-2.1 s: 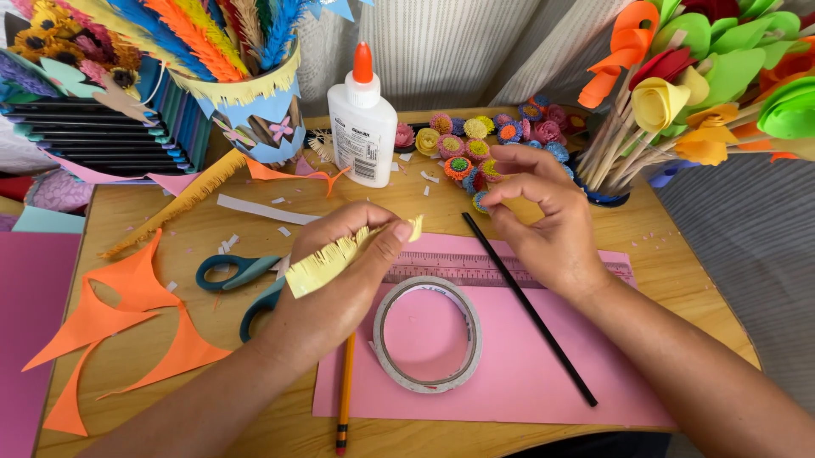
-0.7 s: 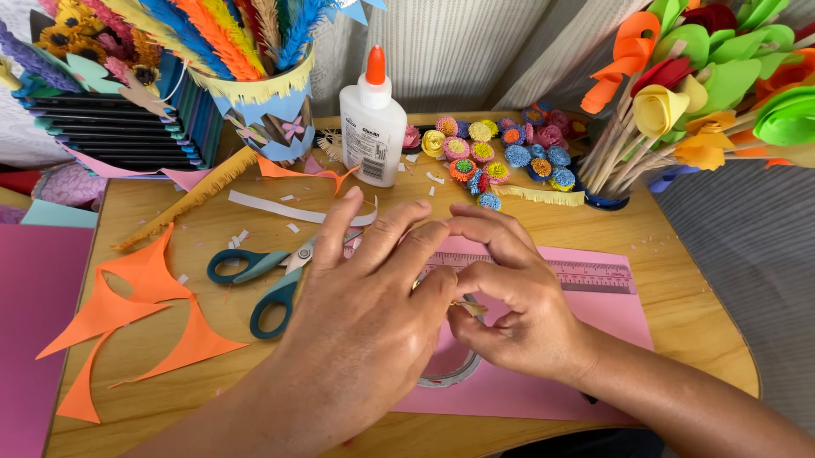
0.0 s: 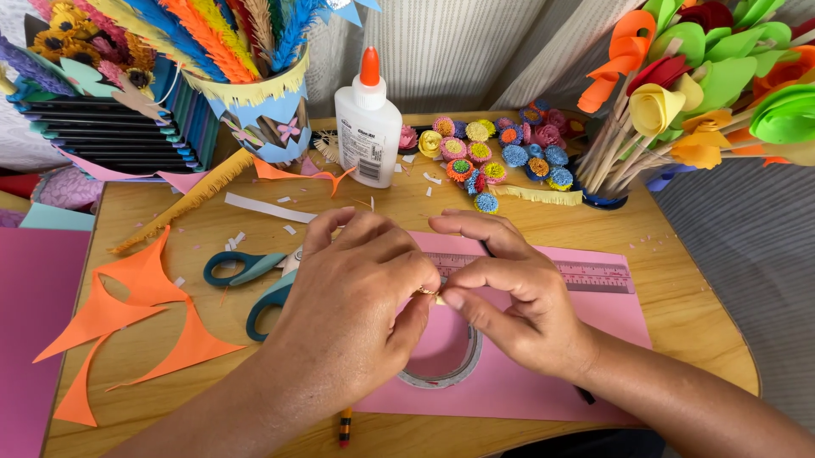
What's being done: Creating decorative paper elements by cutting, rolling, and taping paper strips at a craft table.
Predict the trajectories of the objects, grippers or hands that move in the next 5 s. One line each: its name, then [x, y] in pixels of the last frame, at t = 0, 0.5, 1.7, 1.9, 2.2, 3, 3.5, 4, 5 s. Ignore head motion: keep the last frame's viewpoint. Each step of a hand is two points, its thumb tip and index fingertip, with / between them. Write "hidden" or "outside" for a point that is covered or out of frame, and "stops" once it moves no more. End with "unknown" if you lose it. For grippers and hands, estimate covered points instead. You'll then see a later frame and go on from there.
yellow fringed paper strip: [436, 296] [441, 287] [447, 289] [448, 277] [427, 233] [426, 258] [448, 267] [457, 285] [442, 287]
thin black stick: [583, 394] [583, 394] [583, 394] [583, 394] [583, 394] [525, 325] [520, 344] [526, 351] [500, 365]
left hand: [422, 295]/[424, 300] [439, 287]/[429, 292] [456, 302]/[438, 289] [437, 282]/[428, 289] [410, 244]/[402, 232] [425, 260]/[424, 275] [437, 282]/[435, 293] [447, 303]/[437, 310] [440, 295]/[432, 308]
right hand: [451, 295]/[443, 298] [448, 295]/[448, 291] [453, 299]/[456, 288] [455, 290]/[456, 242] [471, 249]/[481, 230] [479, 268]/[459, 227] [480, 294]/[469, 249] [475, 304]/[473, 244] [480, 302]/[464, 272]

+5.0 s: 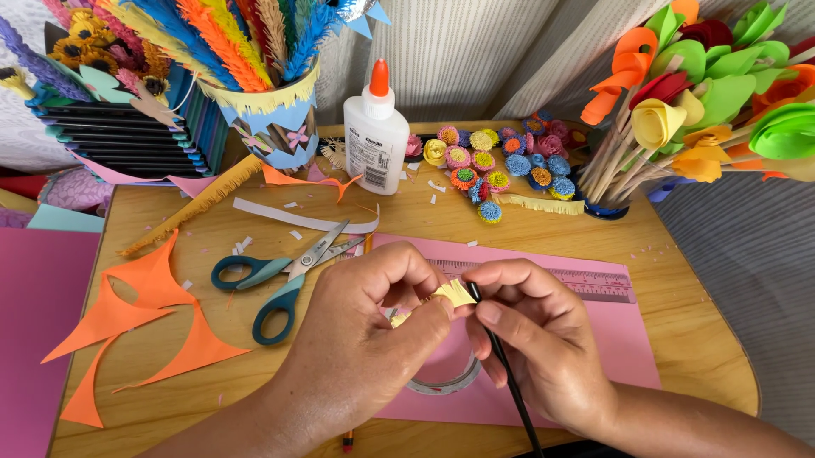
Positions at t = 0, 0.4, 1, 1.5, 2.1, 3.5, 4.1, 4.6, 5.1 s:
yellow fringed paper strip: [448, 294] [458, 293] [450, 293] [451, 292] [450, 290] [443, 278] [446, 276] stops
thin black stick: [507, 371] [514, 380] [520, 393] [520, 398] [521, 399] [510, 376] stops
left hand: [447, 302]/[439, 315] [455, 303]/[434, 323] [447, 301]/[424, 324] [449, 305]/[425, 325] [450, 302]/[428, 322] [444, 289]/[433, 299] [443, 286]/[431, 294] [445, 287]/[429, 293] [448, 285]/[436, 292]
right hand: [486, 309]/[469, 279] [485, 328]/[498, 297] [480, 329]/[500, 315] [474, 331]/[490, 308] [475, 329]/[485, 297] [475, 310]/[462, 275] [474, 308]/[458, 275] [467, 318]/[458, 282] [472, 312]/[458, 282]

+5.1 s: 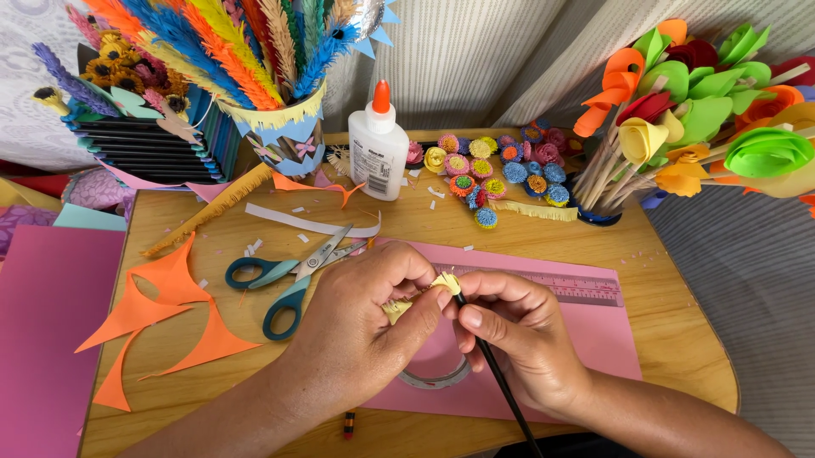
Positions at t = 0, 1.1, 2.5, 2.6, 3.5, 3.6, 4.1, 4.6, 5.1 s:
yellow fringed paper strip: [444, 282] [444, 273] [457, 83] [459, 81] [467, 87] [468, 86] [471, 91] stops
thin black stick: [499, 375] [497, 373] [475, 195] [474, 195] [473, 202] stops
left hand: [440, 293]/[430, 298] [442, 285]/[428, 291] [448, 87]/[448, 29] [451, 86]/[449, 27] [457, 94]/[461, 23] [457, 95]/[461, 24] [464, 94]/[462, 30] stops
right hand: [465, 315]/[453, 287] [458, 326]/[447, 279] [470, 143]/[486, 103] [473, 143]/[488, 103] [484, 144]/[488, 111] [486, 143]/[488, 110] [488, 148]/[485, 114] [471, 163]/[482, 119] [477, 158]/[486, 112]

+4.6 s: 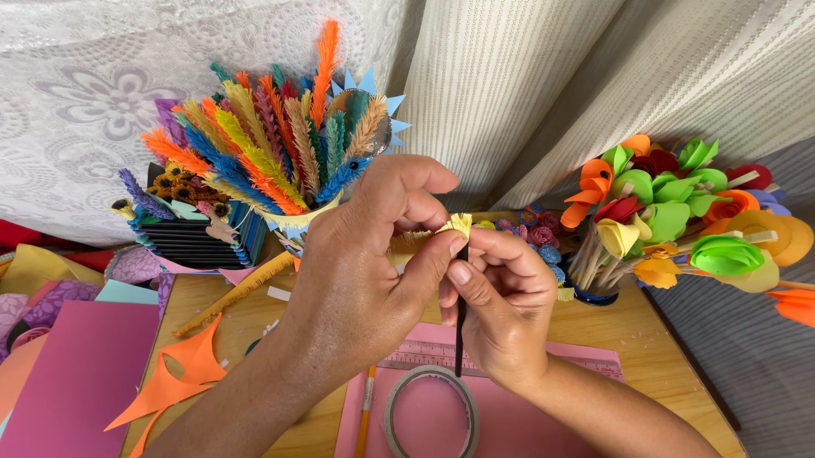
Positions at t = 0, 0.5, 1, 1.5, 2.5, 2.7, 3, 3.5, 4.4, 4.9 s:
left hand: [450, 230]/[448, 188] [452, 230]/[445, 184] [449, 231]/[441, 184] [451, 232]/[441, 183] [450, 230]/[440, 178] [451, 232]/[441, 180] [449, 232]/[442, 179] [453, 229]/[439, 179] stops

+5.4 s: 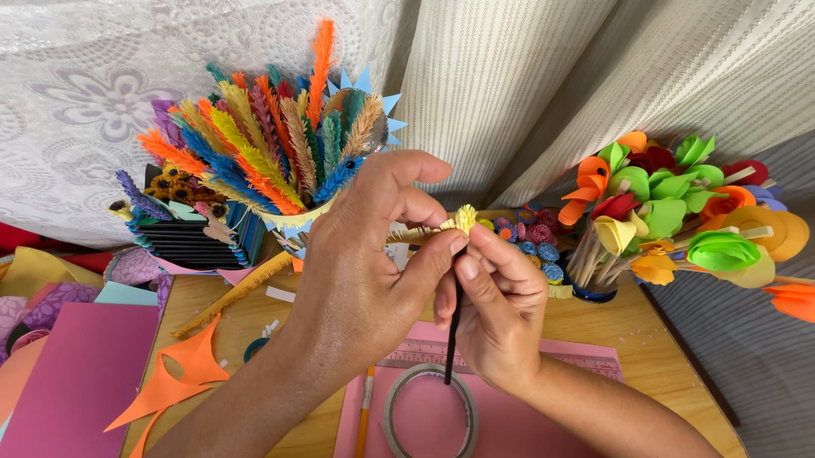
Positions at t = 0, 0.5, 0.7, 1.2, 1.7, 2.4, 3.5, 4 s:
right hand: [468, 270]/[478, 227] [460, 269]/[483, 217] [464, 270]/[481, 223] [462, 267]/[486, 209] [471, 266]/[476, 233] [457, 270]/[469, 233] [467, 262]/[479, 236] [455, 269]/[476, 236]

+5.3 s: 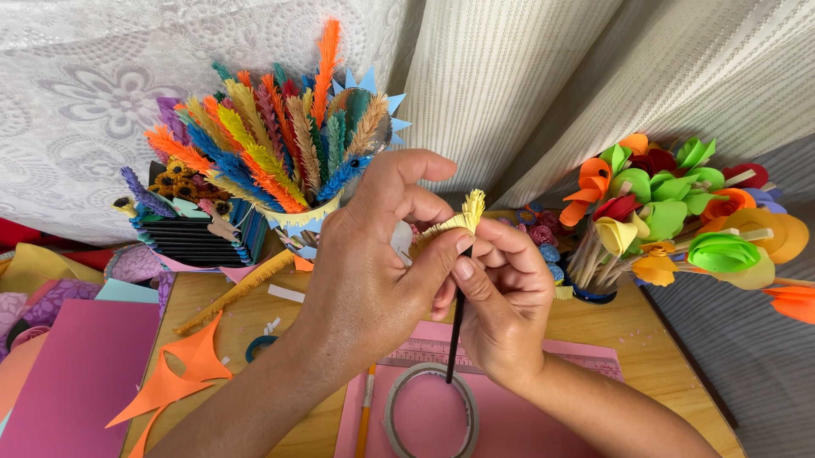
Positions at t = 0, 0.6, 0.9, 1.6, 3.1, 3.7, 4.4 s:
thin black stick: [458, 309] [461, 303] [462, 302] [460, 304] [466, 292] [465, 293] [459, 305]
left hand: [452, 232]/[444, 171] [453, 234]/[440, 174] [450, 230]/[442, 174] [452, 227]/[444, 178] [453, 238]/[453, 186] stops
right hand: [464, 268]/[477, 225] [464, 263]/[481, 220] [466, 259]/[481, 216] [467, 262]/[478, 215] [463, 255]/[477, 228] [463, 251]/[479, 208] [467, 260]/[475, 213]

